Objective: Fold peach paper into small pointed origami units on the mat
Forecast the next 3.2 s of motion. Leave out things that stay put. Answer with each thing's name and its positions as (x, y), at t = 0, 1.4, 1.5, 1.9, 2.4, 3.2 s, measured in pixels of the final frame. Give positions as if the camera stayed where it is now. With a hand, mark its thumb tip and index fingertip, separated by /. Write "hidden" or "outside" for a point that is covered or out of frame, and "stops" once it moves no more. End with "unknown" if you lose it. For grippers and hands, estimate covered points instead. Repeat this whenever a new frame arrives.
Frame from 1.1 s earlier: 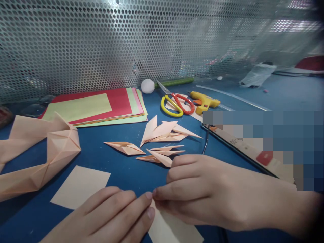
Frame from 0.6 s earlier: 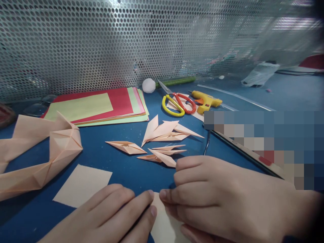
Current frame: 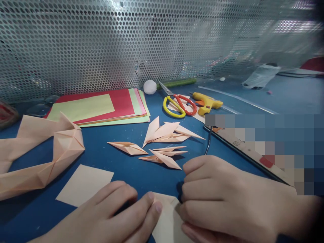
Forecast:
small peach paper with folds: (169, 220) (176, 229) (172, 227) (166, 220) (158, 211) (158, 201)
right hand: (174, 220)/(196, 231) (166, 207)/(163, 215) (162, 212)/(169, 214) (158, 206)/(169, 216) (151, 215)/(165, 227) (159, 207)/(172, 236)

